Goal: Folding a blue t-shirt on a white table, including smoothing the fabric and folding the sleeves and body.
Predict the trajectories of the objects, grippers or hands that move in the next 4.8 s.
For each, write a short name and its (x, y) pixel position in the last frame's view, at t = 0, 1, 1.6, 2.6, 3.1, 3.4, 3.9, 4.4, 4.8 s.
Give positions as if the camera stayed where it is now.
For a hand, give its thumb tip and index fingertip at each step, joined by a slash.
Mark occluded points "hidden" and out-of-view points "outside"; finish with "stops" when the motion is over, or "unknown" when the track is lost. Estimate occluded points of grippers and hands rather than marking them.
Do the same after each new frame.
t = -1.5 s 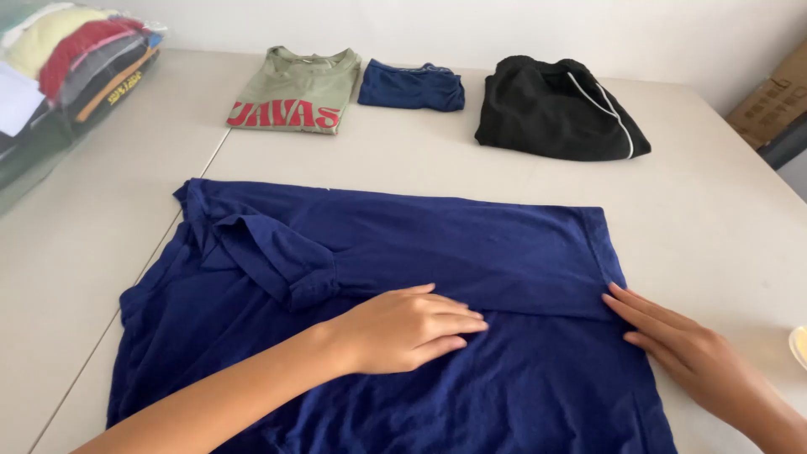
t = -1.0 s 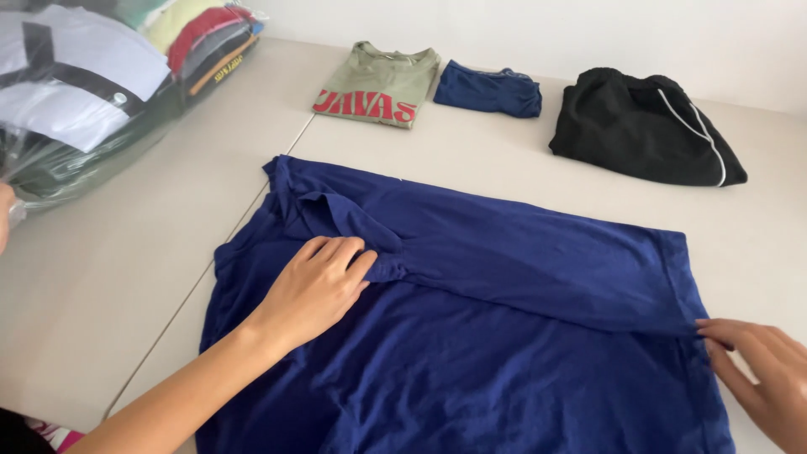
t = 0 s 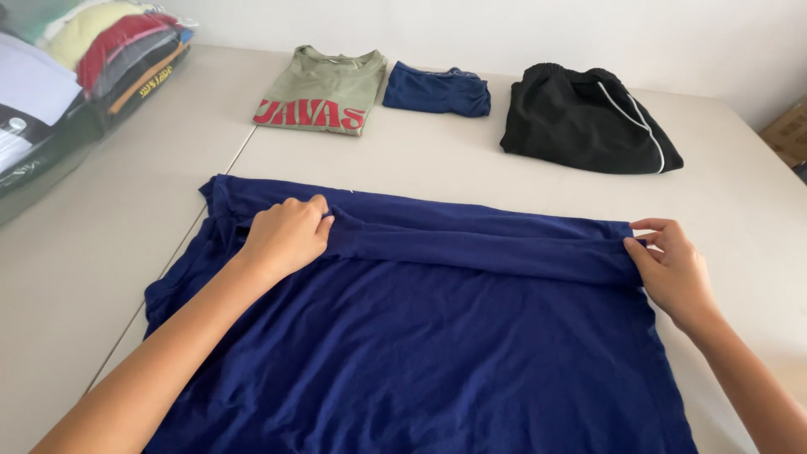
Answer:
royal blue t-shirt: (416, 322) (408, 318) (411, 328) (434, 255) (440, 221) (438, 224) (434, 235) (429, 262) (419, 294)
left hand: (326, 218)/(316, 218) (377, 261)/(391, 235) (351, 260)/(364, 276) (353, 82)/(353, 71) (354, 56)/(355, 50) (355, 66)/(365, 67) (382, 115)/(389, 99) (325, 160)/(374, 148) (305, 252)/(357, 269)
right hand: (629, 241)/(633, 230) (634, 262)/(624, 250) (660, 270)/(667, 271) (710, 102)/(712, 94) (630, 79)/(634, 69) (623, 89)/(627, 97) (600, 119)/(600, 120) (671, 157)/(655, 166) (641, 257)/(645, 248)

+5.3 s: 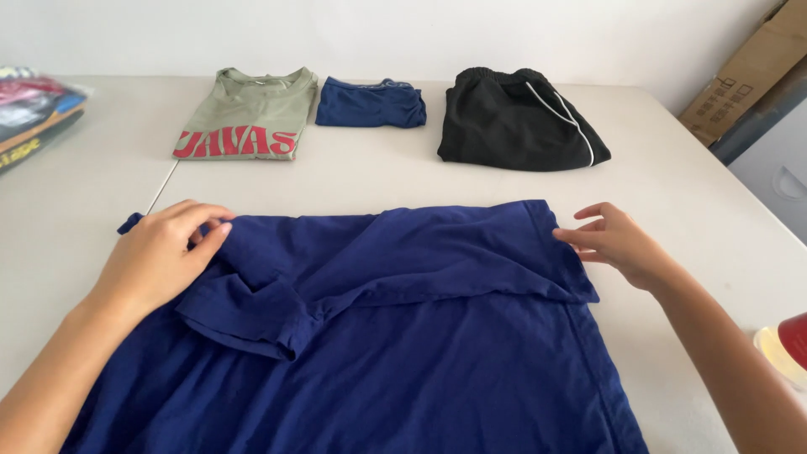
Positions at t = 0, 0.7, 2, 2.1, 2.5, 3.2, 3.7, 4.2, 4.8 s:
royal blue t-shirt: (359, 328) (354, 354) (411, 262) (387, 315) (375, 295) (375, 284) (359, 288) (374, 283) (368, 285)
left hand: (221, 229)/(229, 224) (280, 308)/(282, 295) unknown
right hand: (556, 232)/(574, 221) (605, 265)/(596, 252) (692, 0)/outside (607, 86)/(609, 87) (513, 169)/(516, 166) (525, 174)/(524, 171) (399, 196)/(402, 180) (470, 174)/(461, 164) (497, 174)/(501, 164)

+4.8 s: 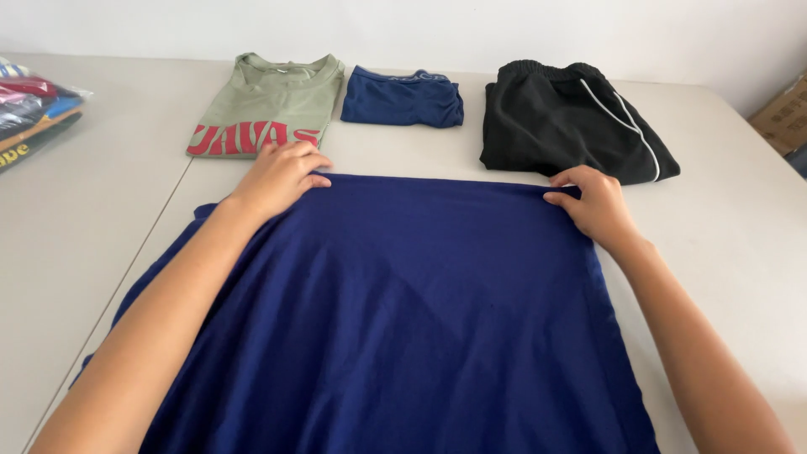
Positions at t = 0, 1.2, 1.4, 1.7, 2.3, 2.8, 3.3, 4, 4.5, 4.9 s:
royal blue t-shirt: (397, 315) (380, 351) (383, 355) (384, 358) (385, 362) (388, 357) (383, 359) (383, 371) stops
left hand: (327, 181)/(330, 169) (218, 267)/(275, 265) (215, 282)/(271, 280) (208, 291)/(261, 283) (264, 258)/(278, 252) (273, 245)/(264, 242) (321, 287)/(313, 262) (236, 323)/(276, 322) (375, 301)/(383, 257) (352, 282)/(365, 244)
right hand: (548, 196)/(552, 185) (593, 257)/(589, 246) (608, 295)/(601, 286) (612, 317)/(604, 306) (611, 250)/(625, 291) (587, 248)/(611, 241) (568, 268)/(588, 267) (564, 323)/(557, 326) (488, 307)/(485, 262) (514, 300)/(513, 259)

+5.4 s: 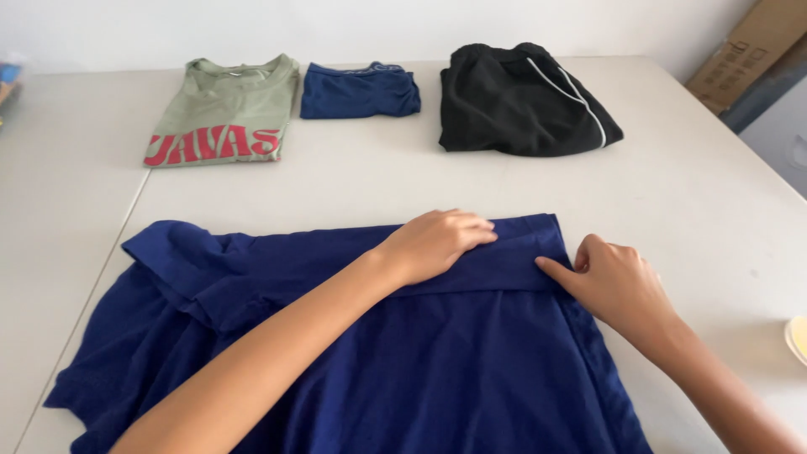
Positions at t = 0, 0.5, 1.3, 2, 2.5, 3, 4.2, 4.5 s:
royal blue t-shirt: (353, 340) (384, 333) (406, 325) (386, 335) (358, 340) (343, 323) (384, 343) (381, 342)
left hand: (463, 240)/(494, 236) (543, 220)/(556, 213) (554, 204)/(564, 203) (553, 207)/(558, 194) (387, 242)/(392, 235) (568, 253)/(559, 249) (537, 212)/(543, 207) (542, 205)/(546, 202)
right hand: (543, 259)/(581, 277) (560, 277)/(578, 278) (570, 271)/(579, 278) (571, 274)/(586, 277) (542, 201)/(558, 219) (553, 210)/(559, 204) (552, 211)/(560, 197) (555, 208)/(562, 195)

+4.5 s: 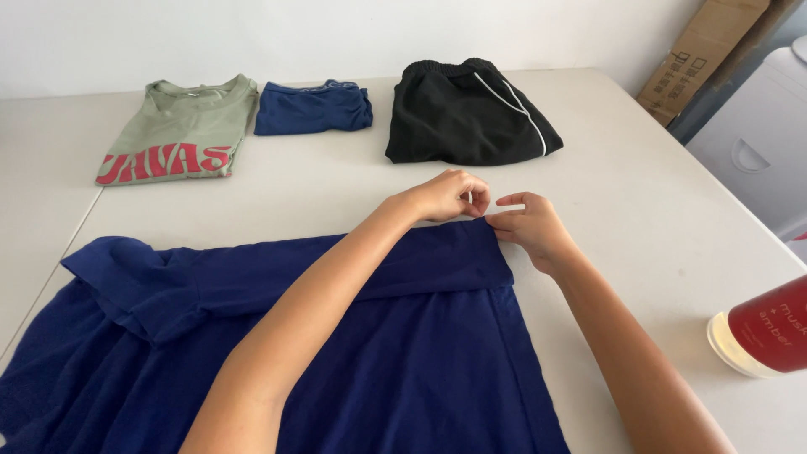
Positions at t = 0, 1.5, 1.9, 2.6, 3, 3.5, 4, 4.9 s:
royal blue t-shirt: (322, 353) (302, 355) (304, 366) (293, 369) (303, 365) (306, 362) (303, 367) (298, 363)
left hand: (482, 215)/(484, 212) (336, 239)/(340, 229) (254, 296)/(252, 257) (358, 279)/(363, 281) (315, 279)/(327, 247) (301, 278)/(307, 243) (308, 291)/(318, 256) (342, 307)/(351, 255)
right hand: (487, 217)/(496, 205) (484, 218)/(493, 206) (481, 227)/(469, 229) (479, 279)/(474, 275) (473, 249)/(481, 255) (488, 212)/(500, 221) (421, 296)/(423, 295) (416, 265)/(431, 222)

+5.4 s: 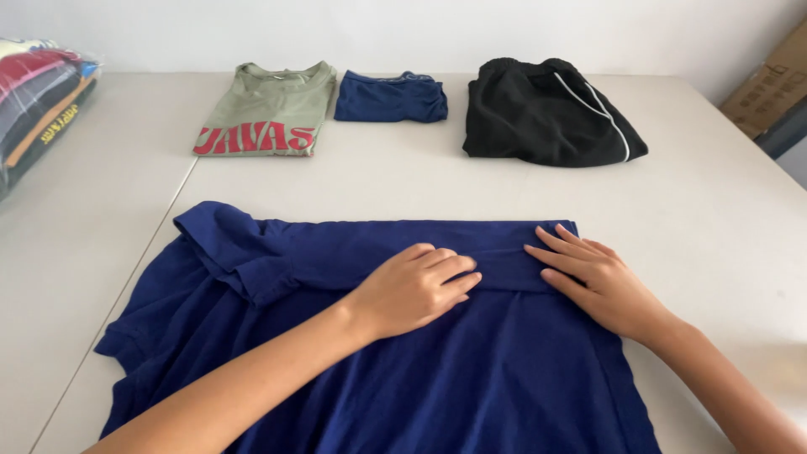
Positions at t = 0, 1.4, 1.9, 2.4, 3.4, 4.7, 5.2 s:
royal blue t-shirt: (378, 340) (401, 330) (404, 327) (407, 331) (389, 352) (374, 364) (364, 363)
left hand: (465, 293)/(477, 277) (564, 226)/(580, 221) (563, 220)/(570, 219) (572, 231)/(583, 233) (494, 218)/(492, 208) (387, 281)/(389, 241) (295, 251)/(306, 222)
right hand: (544, 276)/(526, 251) (588, 279)/(600, 289) (590, 278)/(599, 291) (597, 275)/(600, 293) (567, 274)/(571, 265) (460, 282)/(459, 241) (516, 267)/(531, 228)

